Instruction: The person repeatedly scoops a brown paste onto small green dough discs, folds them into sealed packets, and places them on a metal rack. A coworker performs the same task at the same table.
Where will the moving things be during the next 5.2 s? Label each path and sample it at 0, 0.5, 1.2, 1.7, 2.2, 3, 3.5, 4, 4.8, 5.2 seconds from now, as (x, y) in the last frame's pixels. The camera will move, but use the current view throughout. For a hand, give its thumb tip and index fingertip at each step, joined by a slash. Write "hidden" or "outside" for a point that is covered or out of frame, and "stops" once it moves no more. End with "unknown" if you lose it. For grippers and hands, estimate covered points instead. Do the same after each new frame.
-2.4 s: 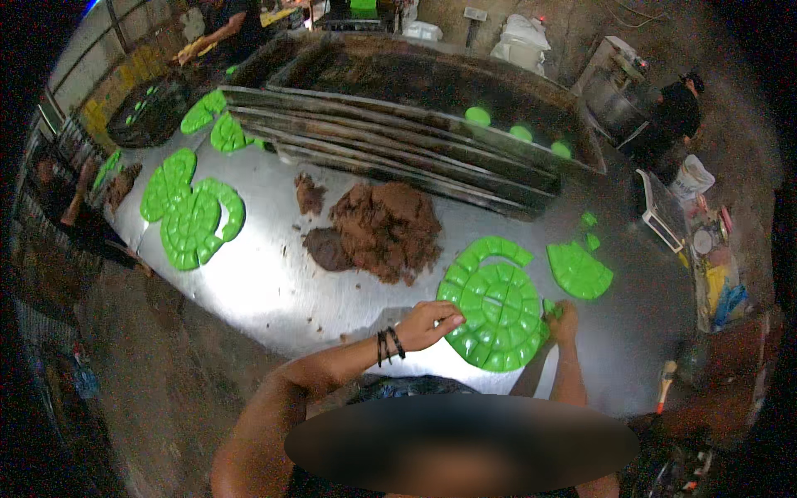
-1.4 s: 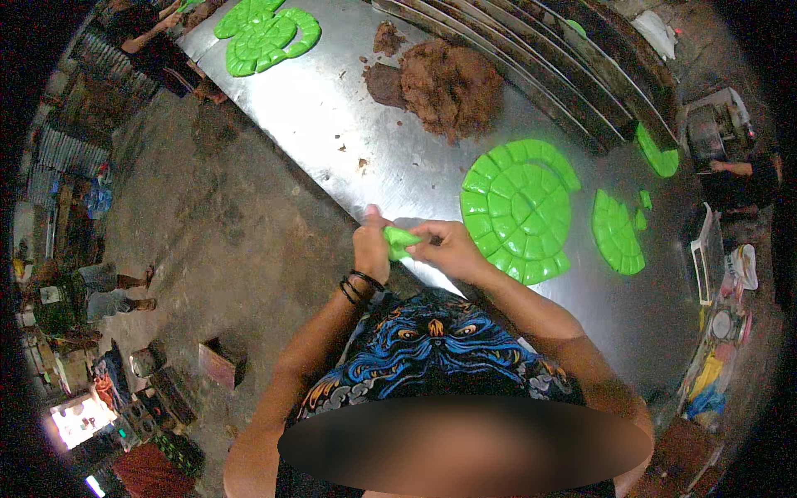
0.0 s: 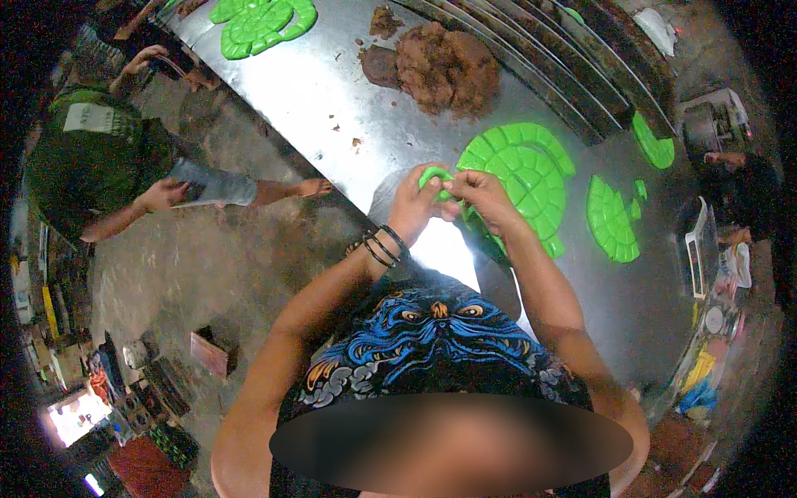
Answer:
green dough piece: (435, 182) (415, 207) (418, 215) (413, 213) (406, 225) (580, 113) (643, 76) stops
green dough piece: (565, 166) (565, 166) (565, 166) (565, 166) (565, 166) (565, 166) (578, 176) (401, 195) (412, 130) (445, 158)
left hand: (435, 178)/(440, 169) (417, 176)/(443, 193) (411, 219)/(414, 207) (366, 199)/(369, 196) (368, 158)/(371, 160) (373, 185)/(375, 173) (414, 157)/(414, 152) (401, 191)/(397, 176) (404, 114)/(417, 117) (458, 155)/(444, 143)
right hand: (447, 186)/(446, 184) (423, 221)/(427, 205) (425, 220)/(424, 211) (388, 142)/(396, 119) (409, 229)/(407, 216) (635, 126)/(635, 125) (565, 172)/(579, 176) (410, 226)/(407, 209) (482, 115)/(479, 111) (448, 161)/(447, 145)

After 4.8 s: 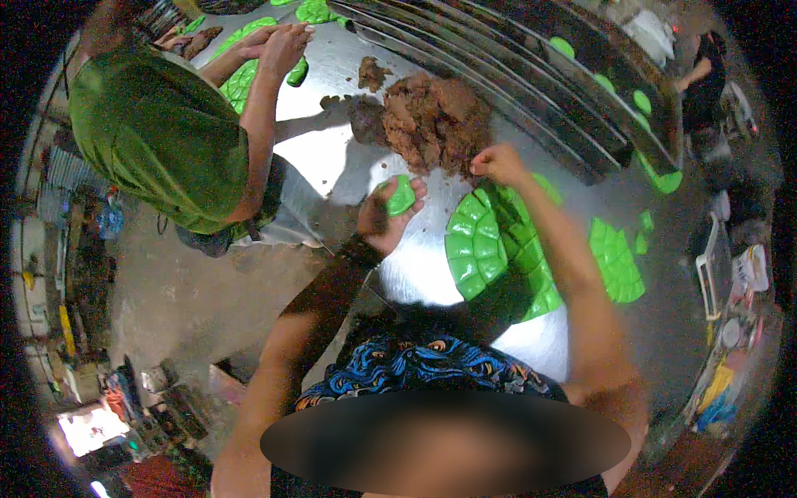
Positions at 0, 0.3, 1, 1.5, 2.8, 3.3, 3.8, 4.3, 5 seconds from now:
green dough piece: (400, 195) (434, 222) (374, 256) (409, 267) (410, 279) (400, 288) (712, 65) (682, 73) (642, 86)
green dough piece: hidden hidden hidden hidden hidden hidden hidden (503, 185) (492, 165)
green dough piece: (533, 184) (533, 184) (533, 184) (533, 184) (533, 184) (533, 184) (533, 184) (533, 184) (515, 134)
green dough piece: (548, 189) (548, 189) (548, 189) (548, 189) (548, 189) (548, 189) (548, 189) (548, 189) (547, 107)
left hand: (389, 183)/(404, 182) (447, 218)/(434, 204) (374, 241)/(387, 231) (387, 236)/(424, 250) (376, 256)/(377, 247) (360, 217)/(360, 214) (375, 237)/(372, 224) (356, 235)/(358, 227) (426, 172)/(422, 138)
right hand: (474, 168)/(472, 162) (435, 229)/(434, 211) (392, 246)/(400, 238) (415, 281)/(419, 263) (388, 218)/(393, 199) (411, 294)/(408, 280) (694, 53)/(700, 51) (594, 201)/(595, 198) (538, 118)/(557, 85)

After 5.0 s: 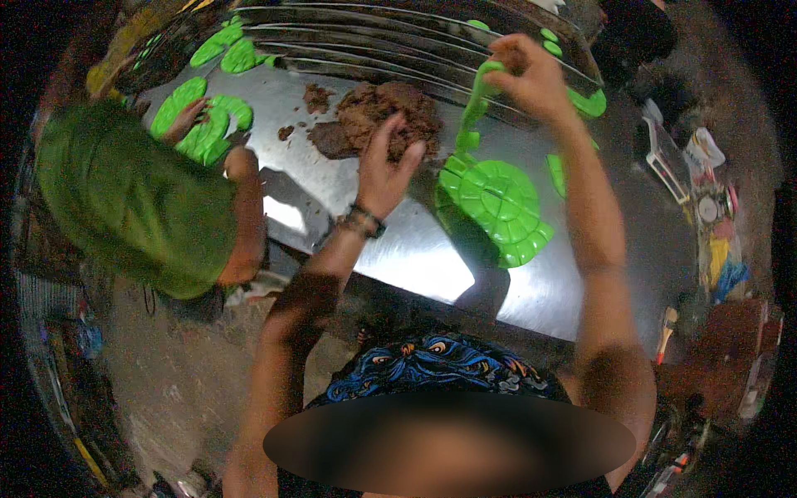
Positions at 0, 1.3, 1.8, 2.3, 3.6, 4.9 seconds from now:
green dough piece: hidden (466, 273) hidden hidden hidden (417, 186)
green dough piece: (470, 122) (462, 204) (563, 190) (561, 127) hidden (525, 165)
green dough piece: (478, 95) (384, 113) (485, 145) stops
green dough piece: (492, 70) (512, 138) stops
left hand: (414, 149)/(400, 124) (406, 99)/(392, 105) (510, 144)/(511, 152) (456, 220)/(453, 220) (352, 252)/(371, 250) (410, 178)/(408, 180)
right hand: (489, 79)/(495, 51) (469, 199)/(453, 198) (554, 195)/(563, 176) (574, 135)/(566, 123) (433, 255)/(448, 231) (437, 178)/(427, 163)

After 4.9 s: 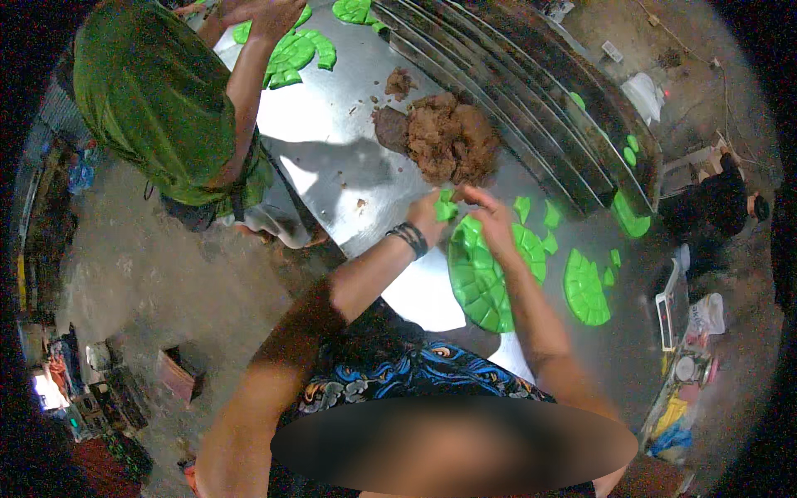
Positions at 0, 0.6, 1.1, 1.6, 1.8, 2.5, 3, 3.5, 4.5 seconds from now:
green dough piece: (445, 205) (431, 242) (420, 270) (411, 274) (401, 272) (587, 164) (698, 90) (609, 119) (609, 119)
green dough piece: (549, 243) (549, 243) (549, 243) (549, 243) (549, 243) (549, 243) (549, 243) (549, 243) (413, 248)
left hand: (443, 195)/(440, 196) (387, 204)/(395, 218) (417, 279)/(419, 271) (401, 278)/(402, 268) (402, 272)/(401, 267) (350, 209)/(353, 213) (369, 231)/(373, 221) (366, 228)/(370, 213) (399, 225)/(404, 221)
right hand: (467, 207)/(465, 190) (383, 231)/(391, 223) (428, 278)/(430, 273) (413, 277)/(418, 270) (409, 279)/(411, 271) (384, 258)/(392, 246) (674, 98)/(685, 94) (580, 217)/(585, 219) (410, 271)/(418, 259)

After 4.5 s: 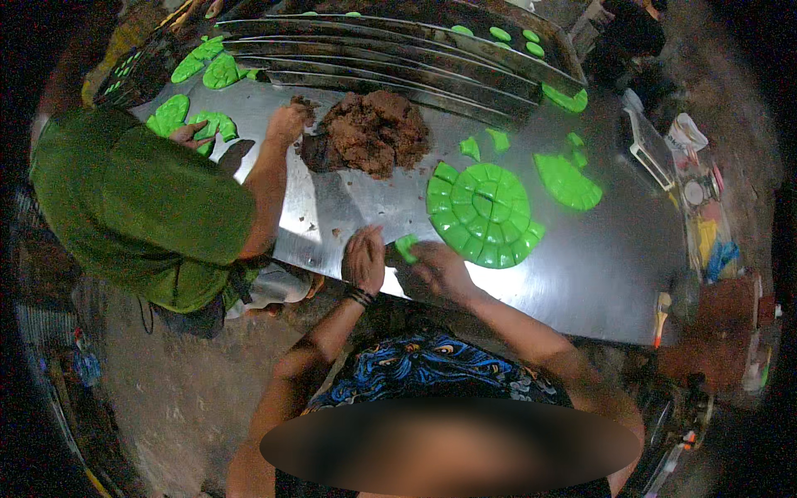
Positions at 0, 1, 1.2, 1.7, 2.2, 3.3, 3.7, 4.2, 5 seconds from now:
green dough piece: (406, 248) (396, 193) (408, 214) (368, 240) (412, 264) (397, 264) (422, 170) (461, 25) (466, 20)
left hand: (383, 236)/(384, 230) (385, 185)/(398, 182) (394, 196)/(407, 194) (351, 223)/(373, 224) (419, 264)/(411, 245) (380, 249)/(367, 250) (318, 247)/(324, 260) (370, 246)/(363, 243) (359, 237)/(355, 231)
right hand: (416, 267)/(416, 253) (414, 166)/(409, 160) (413, 200)/(410, 194) (375, 255)/(381, 243) (419, 262)/(420, 257) (396, 242)/(396, 232) (369, 252)/(370, 226) (473, 48)/(468, 24) (458, 150)/(464, 143)

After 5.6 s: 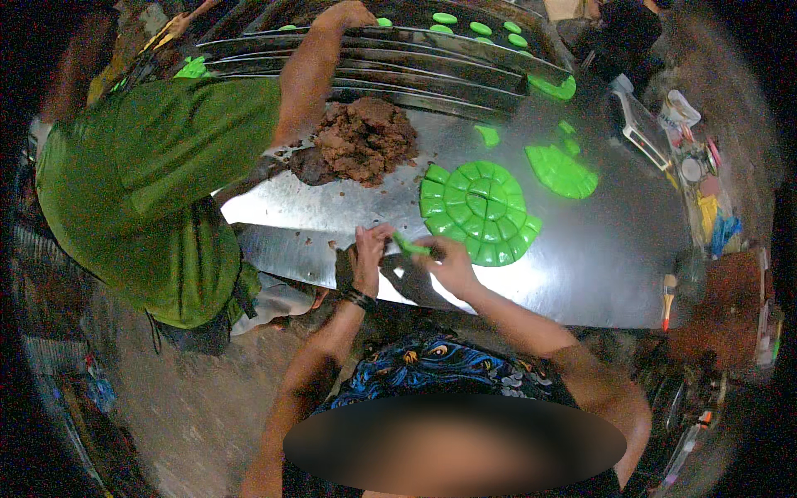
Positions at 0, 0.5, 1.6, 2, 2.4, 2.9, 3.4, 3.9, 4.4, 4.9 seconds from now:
green dough piece: (408, 245) (384, 254) (400, 226) (387, 245) (417, 265) (408, 261) (409, 269) (420, 270) (470, 124) (500, 25)
left hand: (378, 232)/(381, 234) (374, 254)/(377, 247) (386, 215)/(394, 208) (362, 219)/(396, 224) (415, 273)/(411, 263) (407, 273)/(401, 257) (357, 274)/(354, 271) (367, 236)/(363, 230) (353, 248)/(352, 244) (363, 250)/(355, 237)
right hand: (410, 266)/(410, 251) (411, 151)/(401, 141) (410, 218)/(409, 217) (393, 254)/(391, 235) (423, 269)/(419, 259) (419, 263)/(418, 256) (365, 232)/(362, 203) (424, 263)/(409, 252) outside (484, 141)/(486, 144)

